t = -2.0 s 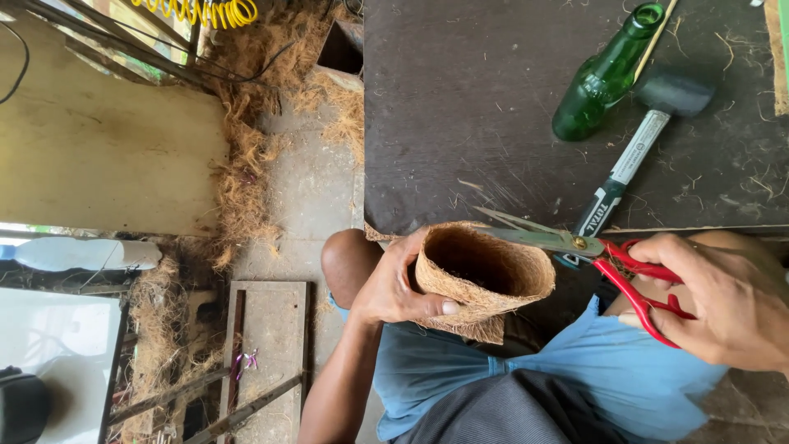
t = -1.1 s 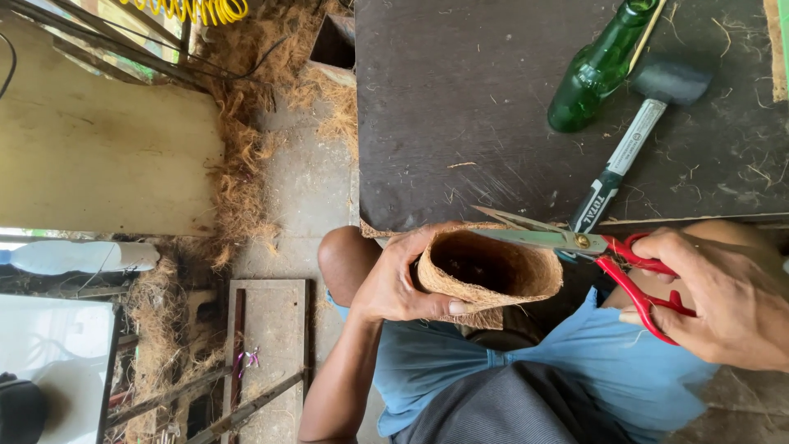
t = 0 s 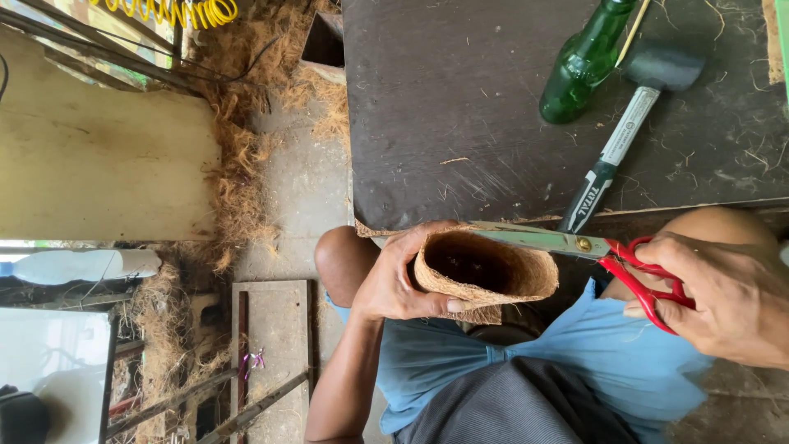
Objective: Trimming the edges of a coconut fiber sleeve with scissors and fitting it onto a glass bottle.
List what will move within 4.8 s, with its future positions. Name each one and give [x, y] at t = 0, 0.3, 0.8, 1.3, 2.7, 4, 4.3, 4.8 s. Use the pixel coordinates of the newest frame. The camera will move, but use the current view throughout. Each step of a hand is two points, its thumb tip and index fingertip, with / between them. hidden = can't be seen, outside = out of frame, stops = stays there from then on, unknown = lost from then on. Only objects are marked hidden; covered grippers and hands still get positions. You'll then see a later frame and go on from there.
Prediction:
coconut fiber sleeve with square base: [485, 274] [482, 264] [485, 267] [487, 268] [500, 273] [513, 282] [514, 283] [515, 291]
red-handled scissors: [595, 249] [614, 234] [603, 249] [603, 248] [595, 252] [601, 257] [592, 253] [590, 259]
left hand: [460, 308]/[464, 235] [458, 305]/[462, 226] [461, 307]/[466, 232] [462, 307]/[469, 233] [471, 309]/[481, 234] [479, 308]/[496, 242] [481, 308]/[498, 244] [481, 315]/[501, 254]
right hand: [653, 304]/[641, 261] [646, 309]/[655, 250] [644, 319]/[649, 257] [652, 305]/[649, 264] [634, 325]/[639, 266] [646, 318]/[648, 270] [638, 322]/[641, 271] [645, 309]/[640, 279]

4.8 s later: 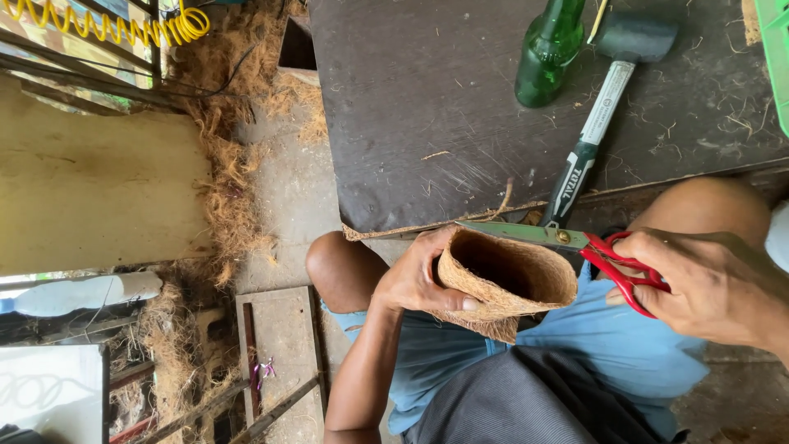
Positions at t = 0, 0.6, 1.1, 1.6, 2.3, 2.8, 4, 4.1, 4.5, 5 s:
coconut fiber sleeve with square base: [502, 282] [507, 293] [490, 268] [354, 204] [407, 197] [415, 206] [420, 224] [418, 217] [415, 214] [414, 221]
red-handled scissors: [576, 242] [574, 245] [598, 207] [477, 218] [490, 202] [550, 201] [563, 166] [570, 153] [586, 147] [556, 155]
left hand: [471, 310]/[485, 248] [472, 316]/[494, 259] [461, 299]/[468, 230] [396, 230]/[316, 215] [396, 237]/[356, 162] [421, 245]/[384, 186] [411, 239]/[402, 187] [405, 228]/[400, 184] [399, 218]/[398, 182] [411, 244]/[394, 184]
right hand: [634, 286]/[625, 257] [621, 310]/[622, 253] [633, 282]/[635, 229] [499, 275]/[494, 221] [508, 260]/[503, 199] [581, 273]/[571, 193] [626, 225]/[582, 152] [634, 209]/[586, 139] [654, 204]/[600, 133] [631, 212]/[570, 136]

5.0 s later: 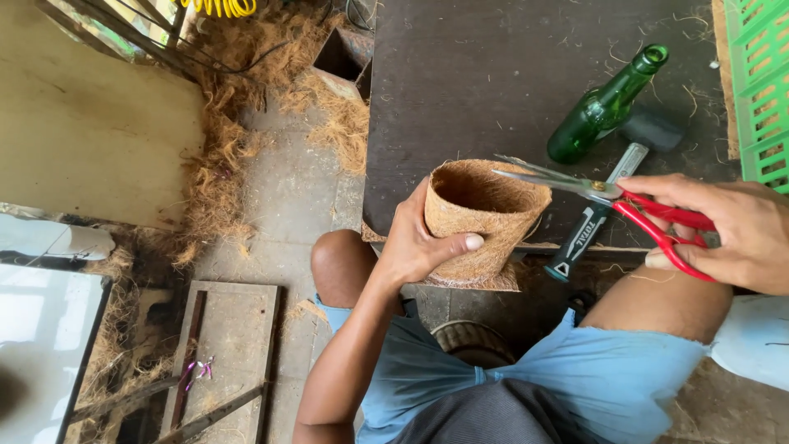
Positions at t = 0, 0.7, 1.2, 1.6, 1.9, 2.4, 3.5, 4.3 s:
coconut fiber sleeve with square base: [485, 222] [495, 229] [496, 230] [497, 232] [497, 235] [499, 238] [507, 248] [518, 262]
red-handled scissors: [610, 194] [623, 223] [622, 222] [624, 226] [624, 226] [621, 230] [619, 246] [615, 254]
left hand: [480, 243]/[468, 182] [487, 273]/[465, 193] [492, 274]/[472, 199] [490, 275]/[472, 201] [490, 275]/[473, 203] [494, 279]/[477, 207] [493, 286]/[487, 215] [499, 296]/[501, 227]
right hand: [670, 260]/[629, 180] [656, 305]/[647, 207] [650, 304]/[646, 211] [655, 303]/[647, 215] [663, 299]/[650, 214] [651, 306]/[650, 215] [638, 323]/[645, 239] [639, 324]/[642, 245]

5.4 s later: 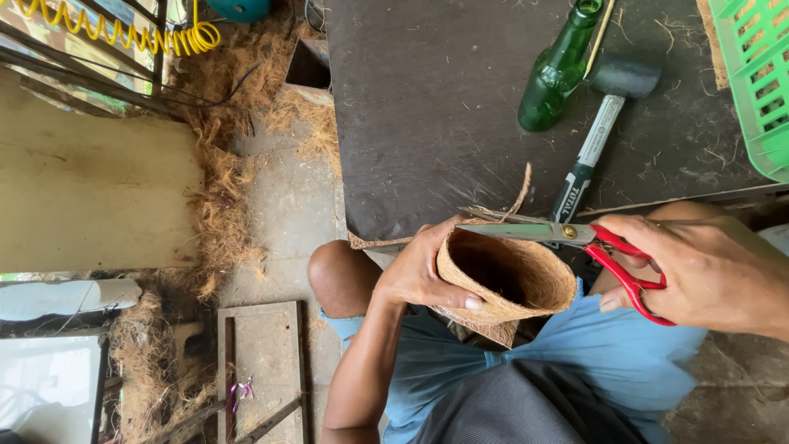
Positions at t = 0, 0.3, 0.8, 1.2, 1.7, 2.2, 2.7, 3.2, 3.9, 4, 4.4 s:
coconut fiber sleeve with square base: [501, 279] [501, 287] [503, 293] [504, 299] [492, 269] [399, 225] [444, 271] [443, 277] stops
red-handled scissors: [581, 236] [585, 238] [578, 240] [582, 241] [593, 211] [520, 210] [544, 204] [541, 212] stops
left hand: [478, 309]/[487, 242] [473, 310]/[492, 242] [473, 314]/[498, 246] [471, 318]/[488, 269] [464, 292]/[473, 222] [387, 229]/[374, 192] [417, 265]/[430, 219] [424, 276]/[440, 225] [432, 276]/[445, 225] stops
right hand: [637, 286]/[610, 223] [639, 294]/[616, 226] [618, 305]/[603, 229] [615, 304]/[610, 233] [614, 276]/[614, 210] [533, 264]/[529, 230] [574, 259]/[545, 199] [561, 270]/[539, 211] [559, 278]/[542, 219] stops

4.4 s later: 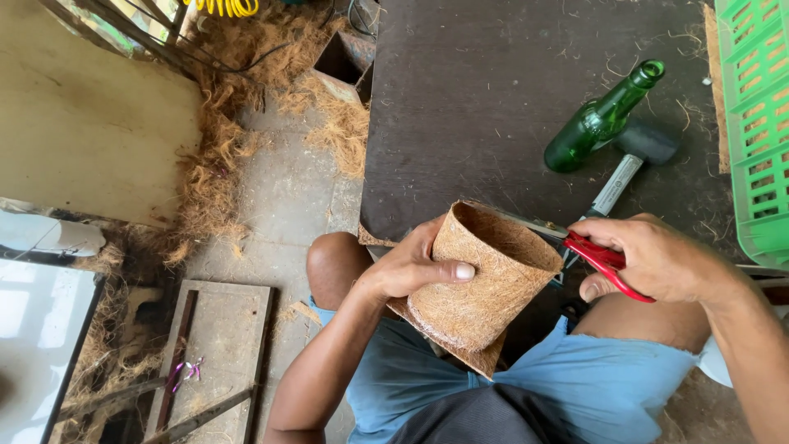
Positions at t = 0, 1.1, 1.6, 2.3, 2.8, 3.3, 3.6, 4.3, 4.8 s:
coconut fiber sleeve with square base: [478, 282] [496, 292] [497, 297] [508, 306] [514, 304] [514, 306] [515, 306] [435, 214] [419, 207]
red-handled scissors: [571, 241] [572, 238] [576, 239] [578, 253] [579, 254] [583, 253] [591, 247] [545, 223] [505, 214]
left hand: [466, 278]/[483, 230] [477, 286]/[496, 238] [472, 294]/[497, 248] [477, 321]/[510, 262] [488, 322]/[510, 262] [483, 320]/[512, 259] [481, 321]/[511, 262] [443, 256]/[408, 186] [440, 243]/[385, 187]
right hand: [580, 303]/[571, 244] [580, 305]/[570, 246] [582, 307]/[580, 251] [585, 331]/[585, 263] [604, 310]/[588, 264] [595, 316]/[596, 257] [599, 305]/[603, 256] [548, 270]/[561, 223] [505, 262]/[530, 214]

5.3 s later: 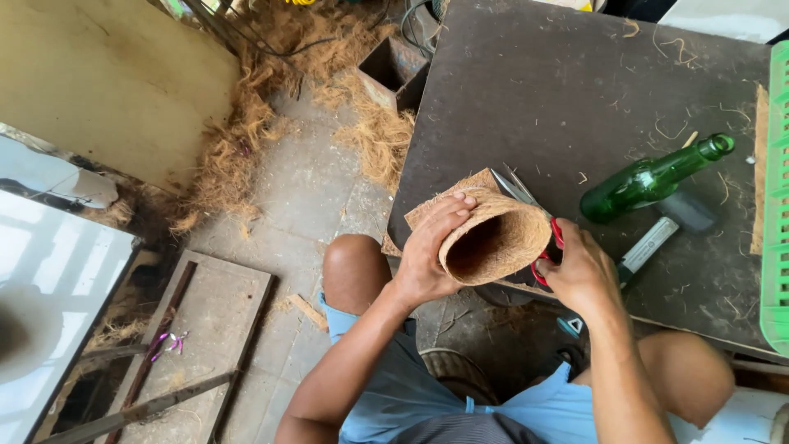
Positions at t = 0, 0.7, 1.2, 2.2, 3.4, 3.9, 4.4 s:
coconut fiber sleeve with square base: [488, 234] [485, 233] [508, 213] [477, 228] [490, 236] [486, 235] [474, 245]
red-handled scissors: [533, 212] [551, 205] stops
left hand: [493, 258]/[468, 210] [495, 273]/[496, 235] [466, 276]/[409, 226] [480, 275]/[455, 223] [470, 270]/[453, 217] [468, 279]/[455, 219] [468, 271]/[471, 227]
right hand: [540, 263]/[560, 224] [532, 247]/[532, 219] [562, 219]/[561, 197] [535, 236]/[538, 195] [544, 262]/[548, 265] [529, 255]/[526, 260] [541, 251]/[539, 260]

